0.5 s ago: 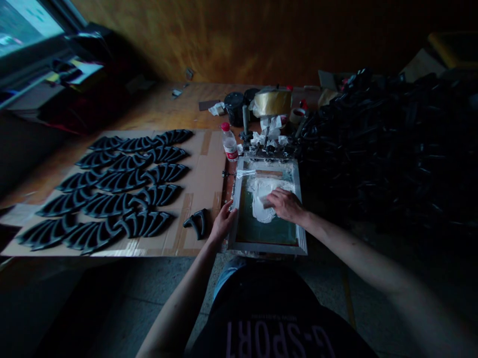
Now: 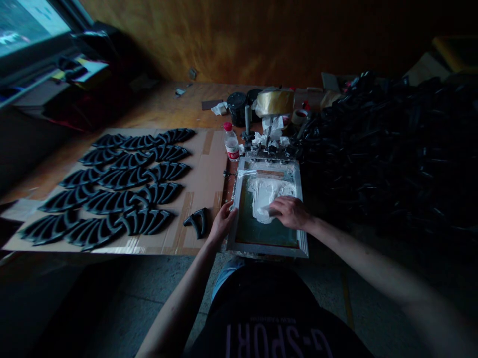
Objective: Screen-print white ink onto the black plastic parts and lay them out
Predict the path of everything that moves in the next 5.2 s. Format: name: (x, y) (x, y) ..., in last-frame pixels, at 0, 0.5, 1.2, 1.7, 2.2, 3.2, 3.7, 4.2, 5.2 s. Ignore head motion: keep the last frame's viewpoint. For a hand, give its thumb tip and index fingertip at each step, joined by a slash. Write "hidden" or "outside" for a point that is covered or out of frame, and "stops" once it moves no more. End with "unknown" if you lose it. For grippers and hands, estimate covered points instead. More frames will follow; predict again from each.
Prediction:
hinged screen-printing frame: (269, 206) (298, 160) (293, 149) (293, 149) (276, 205) (269, 206) (303, 147) (278, 149) (288, 173)
small ink squeegee: (272, 210) (282, 131) (282, 131) (282, 131) (282, 131) (270, 198) (276, 171) (283, 137) (283, 137)
black plastic part: hidden (268, 207) (191, 228) stops
black plastic part: hidden hidden hidden (273, 210) hidden hidden (268, 206) (225, 230) (179, 229)
left hand: (237, 209)/(233, 202) (205, 151)/(228, 155) (194, 225)/(197, 233) unknown
right hand: (271, 210)/(266, 208) (297, 181)/(300, 184) (312, 217)/(301, 216) (278, 210)/(274, 204) unknown

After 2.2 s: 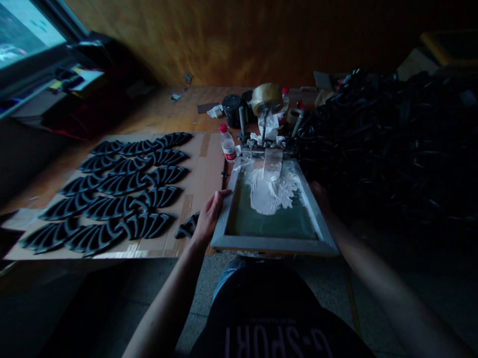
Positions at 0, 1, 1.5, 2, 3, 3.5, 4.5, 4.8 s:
hinged screen-printing frame: (272, 202) (267, 205) (297, 145) (273, 148) (284, 171) (266, 206) (277, 200) (295, 155)
small ink squeegee: (273, 162) (265, 196) (269, 168) (274, 134) (274, 134) (263, 183) (271, 136) (271, 136)
black plastic part: hidden hidden (265, 204) (224, 229) (178, 230) stops
left hand: (220, 193)/(230, 191) (235, 210)/(230, 201) (208, 152)/(225, 151) (215, 223)/(222, 227) (207, 158)/(228, 166) (235, 209)/(231, 202) (209, 176)/(228, 180) (208, 155)/(225, 155)

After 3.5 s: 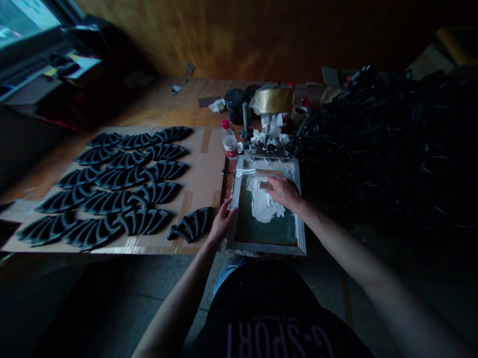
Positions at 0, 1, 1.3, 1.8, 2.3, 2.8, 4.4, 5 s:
hinged screen-printing frame: (267, 205) (278, 200) (299, 154) (300, 147) stops
small ink squeegee: (267, 185) (277, 133) stops
black plastic part: (208, 217) hidden hidden (203, 217) (207, 211) (206, 209) (212, 132) (212, 132)
black plastic part: (202, 220) (202, 220) (202, 220) (202, 220) (199, 214) (198, 211) (206, 133) (206, 133)
black plastic part: (193, 224) (193, 224) (193, 224) (193, 224) (167, 219) (171, 214) (199, 134) (199, 134)
black plastic part: (180, 231) (180, 231) (180, 231) (180, 231) (177, 221) (175, 218) (193, 134) (193, 134)
black plastic part: hidden hidden (267, 205) (170, 233) (166, 229) (164, 228) (186, 134) (186, 134)
left hand: (236, 209)/(232, 201) (210, 176)/(229, 180) (209, 154)/(227, 154) (183, 227)/(193, 233) (177, 227)/(178, 239) (204, 227)/(195, 219) (215, 184)/(215, 173) (210, 247)/(215, 234)
right hand: (269, 191)/(267, 188) (312, 154)/(310, 152) (276, 206)/(280, 206) (206, 230)/(206, 224) (200, 224)/(206, 220) (201, 226)/(211, 226) (213, 203)/(212, 201) (325, 212)/(319, 205)

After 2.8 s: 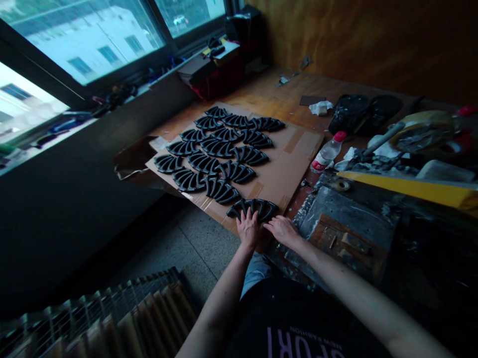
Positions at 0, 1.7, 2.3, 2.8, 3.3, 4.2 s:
hinged screen-printing frame: (418, 197) (418, 197) (418, 197) (418, 197) (389, 214) (340, 242)
small ink squeegee: (457, 187) (457, 187) (457, 187) (457, 187) (457, 187) (384, 264)
black plastic part: (273, 211) (310, 136) stops
black plastic part: (265, 209) (303, 136) stops
black plastic part: (257, 207) (297, 135) stops
black plastic part: (248, 206) (291, 133) stops
black plastic part: (237, 209) (284, 131) stops
left hand: (263, 225)/(257, 212) (287, 189)/(291, 179) (261, 247)/(269, 238) (311, 202)/(309, 190) unknown
right hand: (264, 225)/(269, 228) (288, 212)/(287, 209) (438, 314)/(426, 295) (360, 265)/(345, 247) (438, 258)/(444, 243) (360, 257)/(353, 245)

